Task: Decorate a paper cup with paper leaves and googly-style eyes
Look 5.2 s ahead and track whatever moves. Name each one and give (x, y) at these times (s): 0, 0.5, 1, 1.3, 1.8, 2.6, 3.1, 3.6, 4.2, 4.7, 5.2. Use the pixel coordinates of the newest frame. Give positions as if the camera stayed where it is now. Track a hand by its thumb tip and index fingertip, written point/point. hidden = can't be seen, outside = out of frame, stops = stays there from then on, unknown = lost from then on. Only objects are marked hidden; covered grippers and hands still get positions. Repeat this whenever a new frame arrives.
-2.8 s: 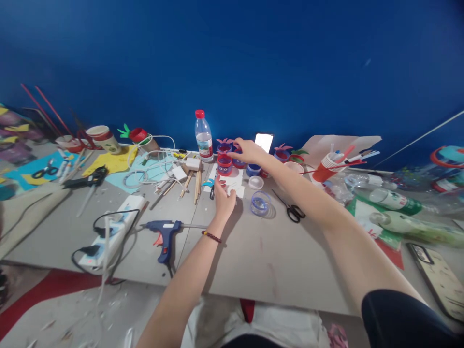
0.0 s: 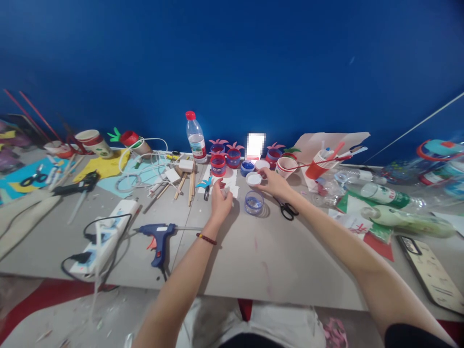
white jar lid: (253, 179) (256, 170) (260, 159) (251, 161) (247, 164) stops
right hand: (255, 186)/(258, 176) (257, 175)/(259, 166) (256, 165)/(259, 152) (250, 167)/(250, 151) (245, 170)/(245, 155) (246, 170)/(244, 160) (244, 171)/(243, 161) unknown

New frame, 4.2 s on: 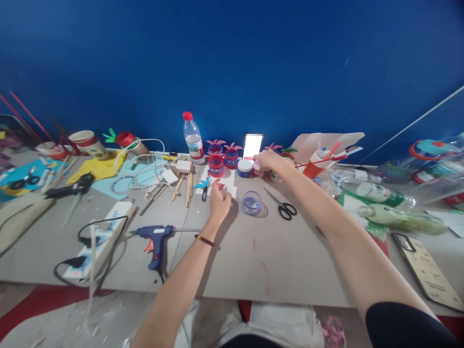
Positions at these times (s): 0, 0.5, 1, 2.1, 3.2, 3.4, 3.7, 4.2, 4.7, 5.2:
red paint jar: (258, 171) (258, 171) (258, 171) (240, 175) (227, 181) (228, 181) (228, 181) (230, 181) (233, 179) (244, 173)
white lid with red paint inside: (257, 165) (257, 166) (257, 166) (245, 168) (258, 176) (257, 179) (255, 181) (254, 186) stops
left hand: (227, 193)/(221, 180) (227, 193)/(221, 180) (228, 194)/(222, 180) (234, 186)/(229, 174) (228, 184)/(222, 178) (229, 184)/(222, 178) (229, 183)/(222, 178) (233, 186)/(224, 177) (237, 189)/(223, 176) (238, 190)/(224, 176)
right hand: (261, 172)/(254, 165) (263, 174)/(255, 165) (256, 174)/(255, 167) (247, 181)/(241, 164) (251, 186)/(251, 170) (250, 187)/(252, 172) (251, 187)/(252, 169) (252, 182)/(251, 173) (233, 187)/(229, 165) (241, 183)/(235, 162)

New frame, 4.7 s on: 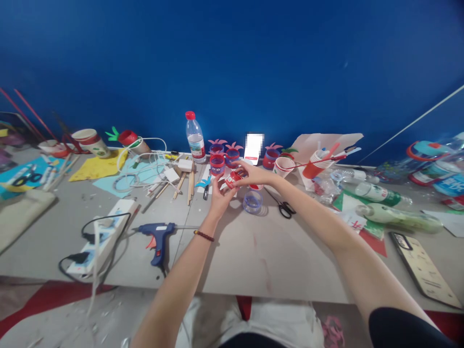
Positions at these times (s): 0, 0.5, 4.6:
red paint jar: (234, 178) (245, 172) (265, 168)

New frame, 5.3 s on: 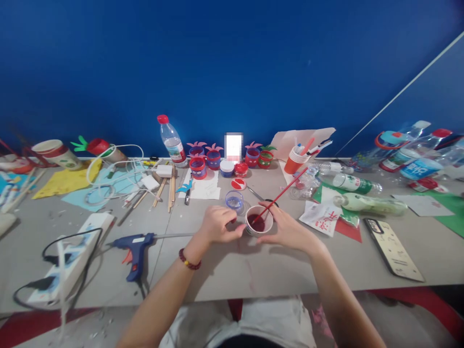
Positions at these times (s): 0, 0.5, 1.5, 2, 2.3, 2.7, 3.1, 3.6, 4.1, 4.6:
paper cup of paint water: (259, 221) (258, 222) (249, 213) stops
red paintbrush: (285, 190) (275, 187) (273, 180) (279, 176) (279, 175) (265, 185) (260, 184) (261, 184) (262, 186) (255, 190)
left hand: (245, 224)/(235, 225) (263, 244)/(256, 212) (253, 226)/(246, 204) (251, 224)/(243, 202) stops
right hand: (258, 238)/(256, 208) (264, 200)/(261, 203) (260, 195)/(257, 203) (267, 183)/(264, 190) (266, 184)/(263, 190) (255, 197)/(257, 210) (253, 195)/(253, 208) (252, 198)/(252, 210) (253, 196)/(249, 205) (251, 201)/(247, 211)

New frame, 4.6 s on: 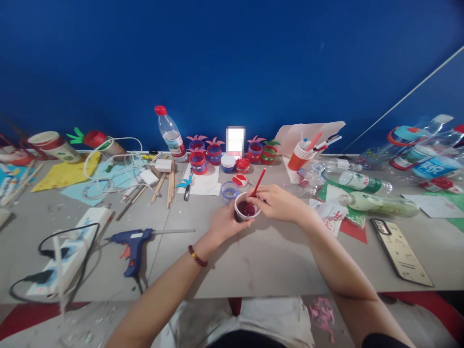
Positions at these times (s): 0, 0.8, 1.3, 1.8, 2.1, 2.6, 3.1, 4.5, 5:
right hand: (252, 198)/(248, 209) (250, 196)/(248, 208) (249, 197)/(250, 210) (252, 194)/(247, 201) (249, 199)/(247, 210) (251, 194)/(245, 200) (251, 196)/(247, 207) (250, 199)/(245, 208) (251, 197)/(245, 203)

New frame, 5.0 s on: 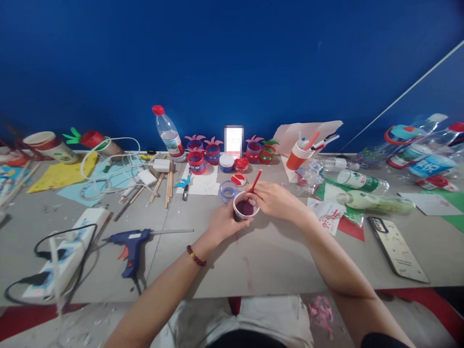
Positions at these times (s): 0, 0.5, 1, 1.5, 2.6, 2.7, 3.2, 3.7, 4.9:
red paintbrush: (254, 185) (254, 178) (253, 184) (258, 183) (245, 189) (251, 179) (258, 182) (257, 176) (267, 174)
right hand: (249, 196)/(244, 202) (251, 192)/(247, 201) (248, 198)/(243, 209) (251, 193)/(244, 200) (244, 202)/(241, 213) (246, 200)/(242, 211) (252, 191)/(244, 199) (252, 190)/(248, 199) (256, 183)/(253, 193)

